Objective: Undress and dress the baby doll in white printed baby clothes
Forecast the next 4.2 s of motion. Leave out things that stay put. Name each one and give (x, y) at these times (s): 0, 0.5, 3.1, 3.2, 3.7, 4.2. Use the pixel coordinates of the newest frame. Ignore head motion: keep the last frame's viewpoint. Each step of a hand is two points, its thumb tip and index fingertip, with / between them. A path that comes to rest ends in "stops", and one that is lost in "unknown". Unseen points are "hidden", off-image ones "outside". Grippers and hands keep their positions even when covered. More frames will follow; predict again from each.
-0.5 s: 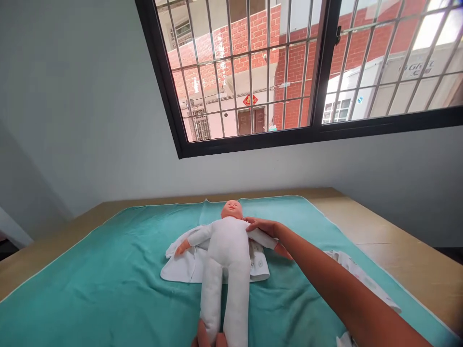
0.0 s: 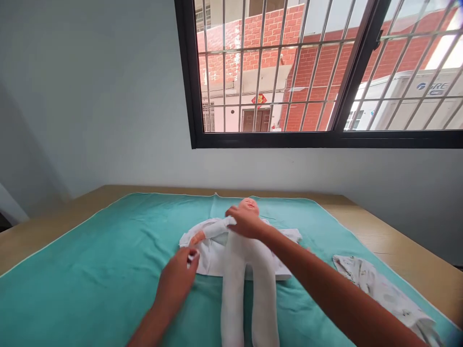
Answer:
baby doll with white cloth body: (248, 251) (238, 247) (225, 263) (229, 263) (239, 261) (240, 265)
white printed baby shirt: (214, 253) (221, 252) (218, 235) (220, 234) (225, 239) (219, 241)
left hand: (195, 255)/(196, 256) (202, 236)/(200, 237) (228, 214)/(225, 221) (229, 215)/(227, 223) (225, 255)/(223, 244) (216, 264)/(213, 263)
right hand: (232, 226)/(228, 218) (205, 238)/(211, 230) unknown

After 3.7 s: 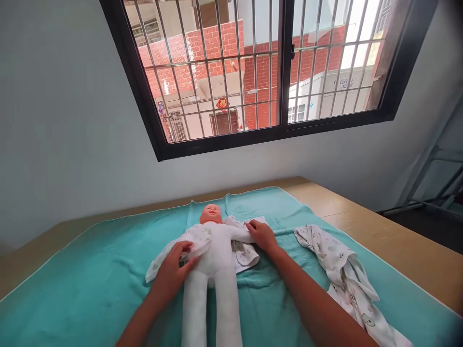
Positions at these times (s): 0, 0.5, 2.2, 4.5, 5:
baby doll with white cloth body: (215, 258) (212, 261) (211, 264) (209, 244) (209, 248)
white printed baby shirt: (200, 242) (196, 247) hidden (248, 239) (253, 236)
left hand: (198, 257)/(196, 247) (192, 269)/(191, 269) (231, 220)/(232, 218) (252, 226)/(251, 223) unknown
right hand: (247, 224)/(247, 231) (240, 240)/(243, 233) unknown

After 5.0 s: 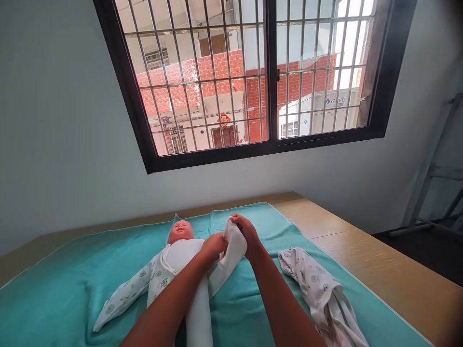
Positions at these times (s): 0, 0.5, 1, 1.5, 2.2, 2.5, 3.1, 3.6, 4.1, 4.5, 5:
baby doll with white cloth body: (181, 270) (180, 274) (179, 279) stops
white printed baby shirt: (226, 258) (217, 262) (197, 253) (177, 275) (181, 265) (180, 272) (189, 261) (187, 265) (193, 262) (206, 262) (210, 264)
white printed baby pants: (320, 293) (320, 293) (320, 293) (320, 293) (320, 293) (320, 293) (320, 293) (320, 293) (320, 293) (320, 293) (341, 337)
right hand: (233, 219)/(236, 225) (215, 224)/(219, 229) (180, 280)/(186, 281) (177, 269)/(180, 273) (179, 305)/(177, 306) (186, 317)/(174, 309) (183, 320)/(181, 287) (182, 332)/(181, 298) (213, 282)/(213, 287) (260, 291)/(257, 277) (292, 267)/(299, 272)

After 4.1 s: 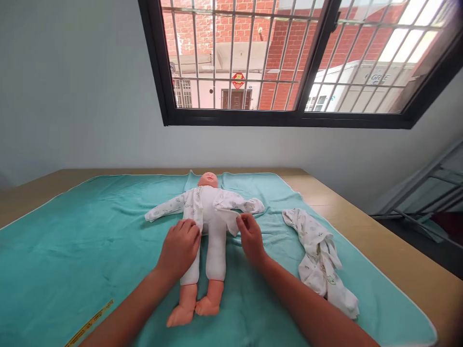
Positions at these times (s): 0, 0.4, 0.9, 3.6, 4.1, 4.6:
white printed baby shirt: (213, 207) (225, 208) (229, 210) stops
white printed baby pants: (320, 255) (320, 255) (326, 264) (307, 270) stops
left hand: (199, 234)/(198, 237) (197, 235)/(194, 235) (162, 229)/(159, 219) outside unknown
right hand: (240, 219)/(238, 223) (274, 231)/(271, 223) (299, 221)/(303, 225) outside outside outside

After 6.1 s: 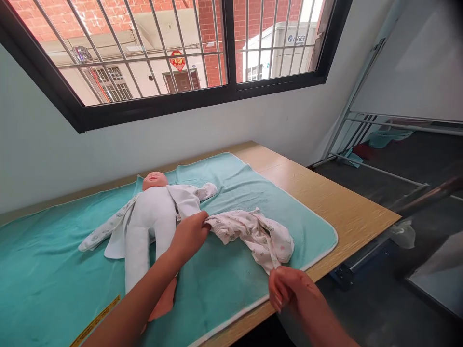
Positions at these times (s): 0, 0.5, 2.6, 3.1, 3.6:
white printed baby pants: (253, 233) (206, 291) (113, 338) hidden outside
left hand: (207, 223)/(209, 225) (149, 290)/(163, 243) unknown
right hand: (271, 269)/(275, 291) (247, 238)/(227, 231) outside unknown

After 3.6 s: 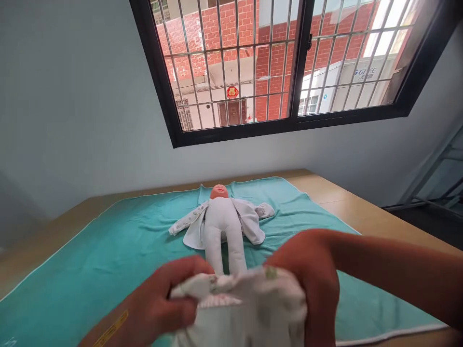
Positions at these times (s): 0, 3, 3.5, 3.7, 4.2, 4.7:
left hand: (208, 321)/(205, 303) (249, 336)/(242, 284) (231, 288)/(233, 281) (236, 299)/(241, 288) (245, 299)/(237, 279) (243, 273)/(241, 273)
right hand: outside (240, 301)/(232, 295) unknown

